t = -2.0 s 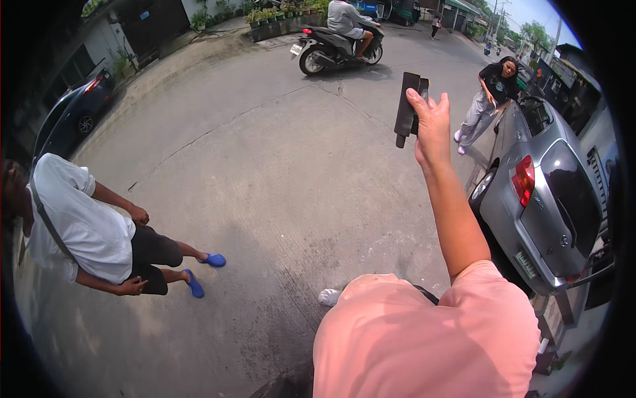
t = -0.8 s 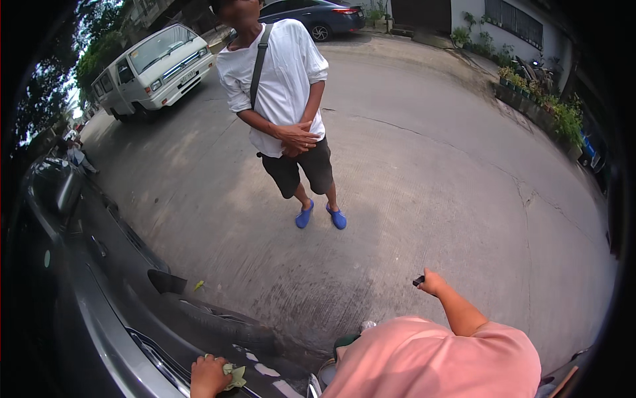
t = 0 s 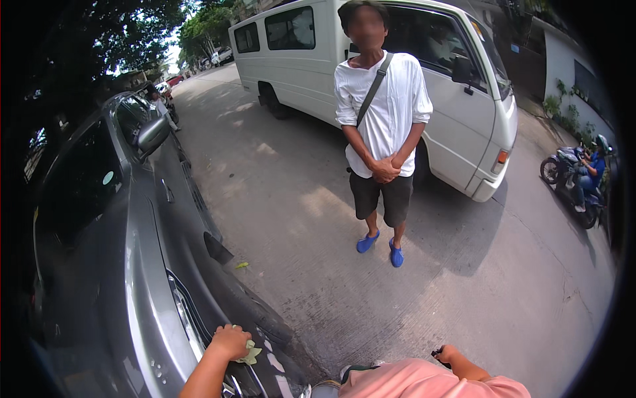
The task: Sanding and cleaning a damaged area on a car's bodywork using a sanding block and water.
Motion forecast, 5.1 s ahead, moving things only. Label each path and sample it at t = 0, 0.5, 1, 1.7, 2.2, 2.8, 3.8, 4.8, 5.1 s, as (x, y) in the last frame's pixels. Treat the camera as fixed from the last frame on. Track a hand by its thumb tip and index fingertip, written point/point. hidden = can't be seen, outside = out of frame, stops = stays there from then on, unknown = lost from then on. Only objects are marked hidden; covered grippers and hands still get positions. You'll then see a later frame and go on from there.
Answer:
black sanding block with sandpaper: (439, 354) (438, 354) (436, 353) (436, 355) (437, 356) (527, 388) hidden (429, 341) (433, 350)
right hand: (433, 359)/(440, 354) (431, 356)/(439, 352) (431, 355)/(437, 351) (430, 357)/(435, 353) (431, 356)/(436, 353) (532, 381)/(550, 389) unknown

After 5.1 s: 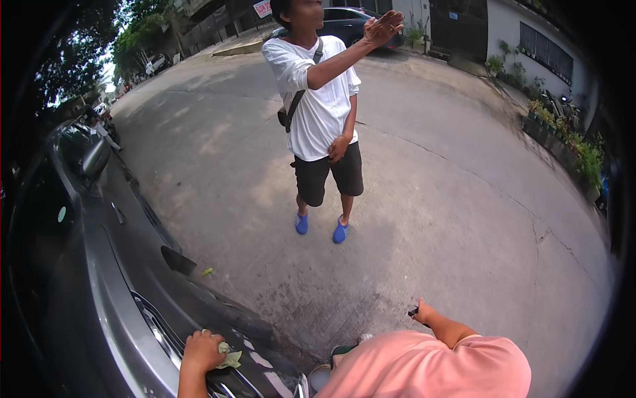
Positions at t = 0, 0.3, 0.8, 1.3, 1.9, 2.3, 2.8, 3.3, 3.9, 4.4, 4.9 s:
black sanding block with sandpaper: (414, 312) (416, 315) (414, 314) (414, 312) (412, 313) (403, 314) (197, 209) (126, 168) (188, 234) (302, 270) (368, 284)
left hand: (223, 356)/(222, 342) (223, 355)/(223, 342) (226, 356)/(223, 342) (228, 357)/(226, 343) (226, 356)/(225, 342) (228, 356)/(226, 343) (225, 356)/(223, 342) (223, 354)/(222, 340) (229, 354)/(227, 339) (229, 353)/(229, 341) (214, 344)/(212, 332)
right hand: (411, 320)/(424, 297) (414, 320)/(427, 299) (412, 320)/(424, 299) (411, 320)/(422, 299) (409, 320)/(420, 300) (402, 321)/(406, 297) (198, 207)/(165, 187) (126, 168)/(107, 130) (197, 243)/(180, 217) (433, 331)/(440, 327) (370, 288)/(368, 279)

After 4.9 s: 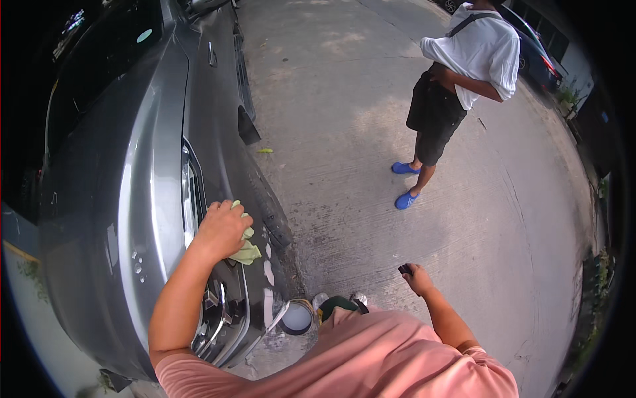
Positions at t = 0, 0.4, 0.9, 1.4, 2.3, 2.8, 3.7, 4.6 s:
black sanding block with sandpaper: (405, 271) (350, 283) (272, 252) (272, 255) (269, 256) (270, 251) stops
light green cloth: (244, 246) (246, 249) (251, 257) (227, 234) (225, 237) (221, 232) (217, 235) (223, 238)
left hand: (241, 238)/(247, 224) (239, 240)/(241, 235) (246, 254)/(245, 248) (249, 253)/(248, 243) (248, 255)/(249, 249) (244, 252)/(248, 248) (244, 252)/(246, 249) (249, 252)/(248, 249)
right hand: (404, 276)/(409, 266) (348, 288)/(350, 279) (271, 251)/(273, 245) (270, 252)/(268, 247) (269, 253)/(268, 250) (268, 251)/(266, 250) (270, 254)/(269, 256) (269, 249)/(266, 247)

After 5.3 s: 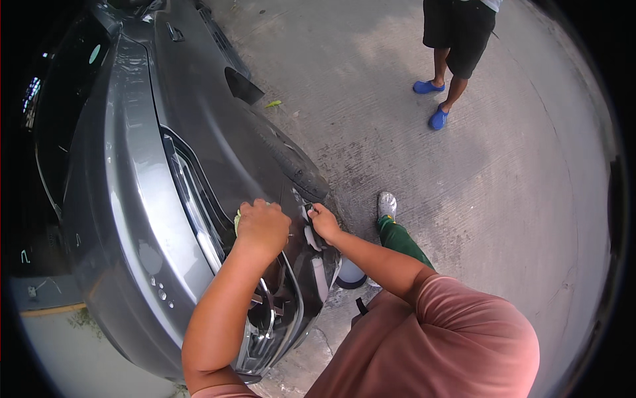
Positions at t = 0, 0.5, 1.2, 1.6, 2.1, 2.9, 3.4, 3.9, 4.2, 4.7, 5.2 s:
black sanding block with sandpaper: (309, 213) (309, 218) (308, 221) (308, 228) (312, 223) (312, 221) (309, 221) (309, 219) (308, 220) (304, 216) (306, 215)

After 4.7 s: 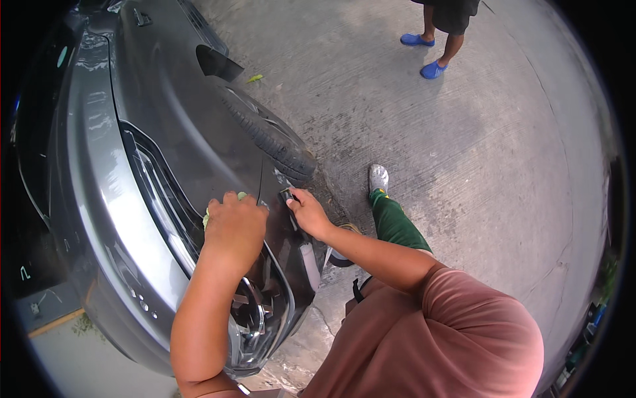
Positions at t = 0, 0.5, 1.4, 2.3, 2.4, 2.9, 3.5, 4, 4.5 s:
black sanding block with sandpaper: (289, 198) (291, 196) (293, 210) (293, 209) (292, 195) (293, 213) (291, 209) (292, 202) (292, 202)
light green cloth: (208, 216) (207, 218) (200, 216) (236, 200) stops
right hand: (291, 195)/(291, 187) (290, 193)/(292, 190) (293, 203)/(294, 192) (293, 205)/(293, 194) (294, 202)/(293, 190) (295, 209)/(292, 196) (291, 203)/(292, 193) (289, 194)/(291, 191) (289, 194)/(292, 192)

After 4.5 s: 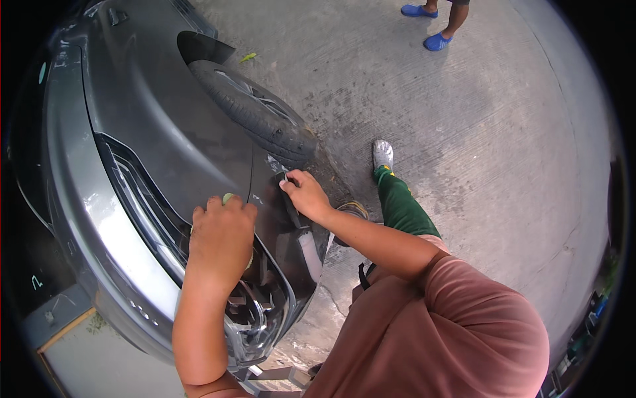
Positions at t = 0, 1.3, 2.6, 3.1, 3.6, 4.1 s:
black sanding block with sandpaper: (290, 188) (289, 181) (290, 188) (295, 203) (289, 180) (296, 201)
light green cloth: (228, 199) (229, 200) (242, 214) (238, 234) stops
left hand: (243, 228)/(244, 217) (242, 230)/(244, 218) (246, 244)/(256, 230) (237, 234)/(246, 226) (238, 235)/(245, 225) (241, 233)/(245, 221)
right hand: (286, 180)/(290, 177) (285, 179)/(288, 173) (296, 200)/(290, 183) (296, 206)/(290, 191) (297, 194)/(292, 178) (295, 202)/(293, 188)

